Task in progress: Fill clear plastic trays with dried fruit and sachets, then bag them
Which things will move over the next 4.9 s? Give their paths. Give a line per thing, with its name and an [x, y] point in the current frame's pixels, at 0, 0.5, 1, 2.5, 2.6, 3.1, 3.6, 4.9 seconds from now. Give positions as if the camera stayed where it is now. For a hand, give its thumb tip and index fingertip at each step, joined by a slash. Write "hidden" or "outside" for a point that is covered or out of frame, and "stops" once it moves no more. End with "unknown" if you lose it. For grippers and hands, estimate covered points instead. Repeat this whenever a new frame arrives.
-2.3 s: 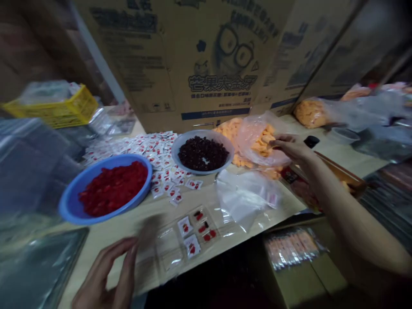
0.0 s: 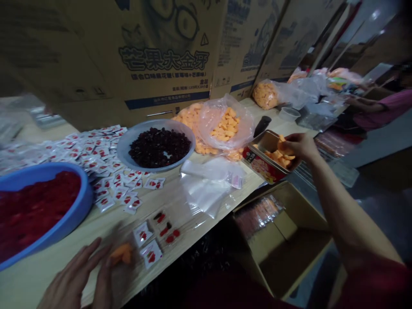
orange mango-shaped piece: [120, 254] [120, 254] [120, 254] [120, 254] [120, 254] [120, 254] [120, 254] [111, 250]
orange mango-shaped piece: [282, 140] [107, 257] [108, 267] [125, 275] [125, 275] [125, 275] [125, 275] [116, 265]
clear plastic tray lid: hidden hidden hidden outside outside outside hidden [133, 244]
left hand: [116, 264]/[110, 246] [101, 272]/[109, 249] [100, 289]/[96, 275] outside outside outside unknown
right hand: [282, 145]/[281, 145] [112, 268]/[114, 255] [113, 274]/[122, 260] [142, 275]/[127, 270] [142, 273]/[126, 269] [134, 285]/[117, 277] outside [158, 223]/[160, 203]

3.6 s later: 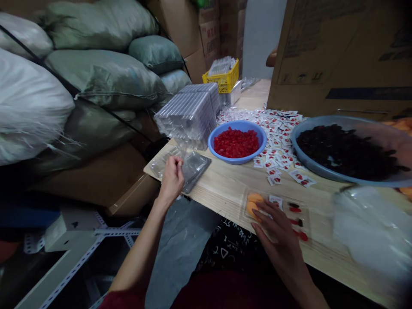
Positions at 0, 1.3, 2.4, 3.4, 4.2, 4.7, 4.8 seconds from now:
clear plastic compartment tray: [276, 215] [270, 202] [265, 238] [262, 209] [268, 208] [277, 206] [278, 206]
orange mango-shaped piece: [256, 199] [254, 190] [244, 221] [243, 202] [248, 201] [256, 199] [256, 199]
orange mango-shaped piece: [253, 210] [250, 199] [244, 240] [247, 221] [253, 220] [261, 217] [261, 218]
clear plastic tray lid: [184, 161] [272, 201] [267, 236] [267, 208] [272, 207] [282, 205] [283, 206]
clear plastic bag: [377, 233] [377, 233] [377, 233] [377, 233] [407, 246] stops
left hand: [183, 164]/[185, 164] [247, 192]/[246, 183] [248, 234]/[247, 235] [257, 215]/[254, 206] [262, 212]/[259, 202] [271, 210]/[266, 199] [272, 210]/[268, 200]
right hand: [257, 223]/[253, 211] [295, 207]/[303, 194] [292, 238]/[292, 220] [346, 236]/[352, 231] [355, 225]/[368, 245] [354, 228]/[364, 244] [359, 227]/[365, 245]

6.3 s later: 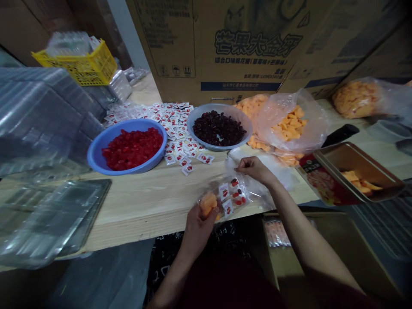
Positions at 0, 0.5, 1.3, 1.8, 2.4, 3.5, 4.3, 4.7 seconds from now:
clear plastic compartment tray: [224, 199] [224, 198] [225, 194] [203, 194] [210, 203] [223, 203] [228, 197] [241, 185]
orange mango-shaped piece: [208, 202] [209, 200] [208, 199] [184, 203] [196, 214] [209, 210] [213, 202] [227, 188]
orange mango-shaped piece: [217, 215] [218, 215] [221, 212] [199, 214] [209, 222] hidden [225, 216] [240, 201]
clear plastic tray lid: [224, 198] [224, 197] [225, 193] [203, 193] [210, 202] [223, 202] [228, 196] [242, 184]
clear plastic bag: [252, 183] [252, 183] [251, 177] [252, 180] [252, 179] [250, 181] [250, 179] [255, 172]
left hand: [219, 208]/[217, 201] [219, 204]/[217, 201] [221, 201]/[221, 198] [197, 205]/[193, 197] [208, 215]/[204, 209] [220, 217]/[223, 210] [225, 203]/[226, 202] [239, 191]/[239, 189]
right hand: [236, 169]/[242, 171] [235, 173]/[236, 174] [242, 197]/[244, 200] [241, 179]/[243, 182] [237, 184]/[239, 186] [239, 172]/[241, 174] [251, 197]/[250, 200] [260, 190]/[259, 193]

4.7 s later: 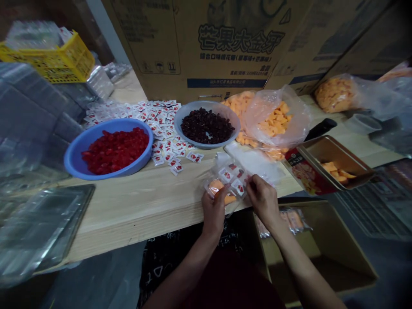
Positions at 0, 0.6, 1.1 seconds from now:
orange mango-shaped piece: [216, 186] [220, 190] [225, 188]
orange mango-shaped piece: [229, 198] [232, 202] [237, 199]
right hand: [248, 186]/[247, 189] [231, 171]/[228, 175] [252, 190]/[248, 191]

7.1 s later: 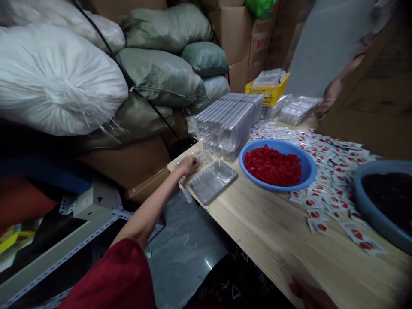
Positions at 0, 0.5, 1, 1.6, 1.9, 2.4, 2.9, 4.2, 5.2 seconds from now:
clear plastic compartment tray: [195, 160] [195, 159] [205, 177] [317, 258] [319, 261] stops
red dried fruit piece: hidden hidden hidden hidden hidden hidden hidden [272, 164] [345, 284]
dark dried fruit piece: hidden hidden hidden hidden hidden hidden hidden outside [364, 301]
left hand: [201, 166]/[200, 162] [191, 162]/[192, 163] [192, 174]/[190, 176] [283, 172]/[286, 170] [277, 173]/[276, 172] [281, 164]/[281, 163] [368, 283]/[363, 285] [278, 165]/[273, 166] [297, 184]/[299, 178]

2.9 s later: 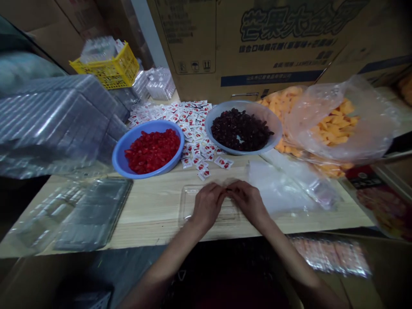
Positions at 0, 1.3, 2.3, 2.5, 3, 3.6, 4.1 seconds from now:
red dried fruit piece: hidden [154, 153] [224, 204] stops
dark dried fruit piece: hidden [252, 144] [230, 207] stops
red dried fruit piece: hidden hidden hidden hidden hidden [169, 147] [215, 196]
left hand: [227, 196]/[228, 198] [154, 152]/[154, 155] [164, 165]/[165, 157] [163, 162]/[163, 155] [162, 150]/[162, 150] [169, 152]/[172, 149] [210, 195]/[214, 192]
right hand: [230, 193]/[228, 193] [251, 147]/[251, 148] [237, 208]/[230, 205] [234, 211]/[227, 207] [243, 213]/[237, 209] [240, 218]/[234, 214] [244, 215]/[239, 214]

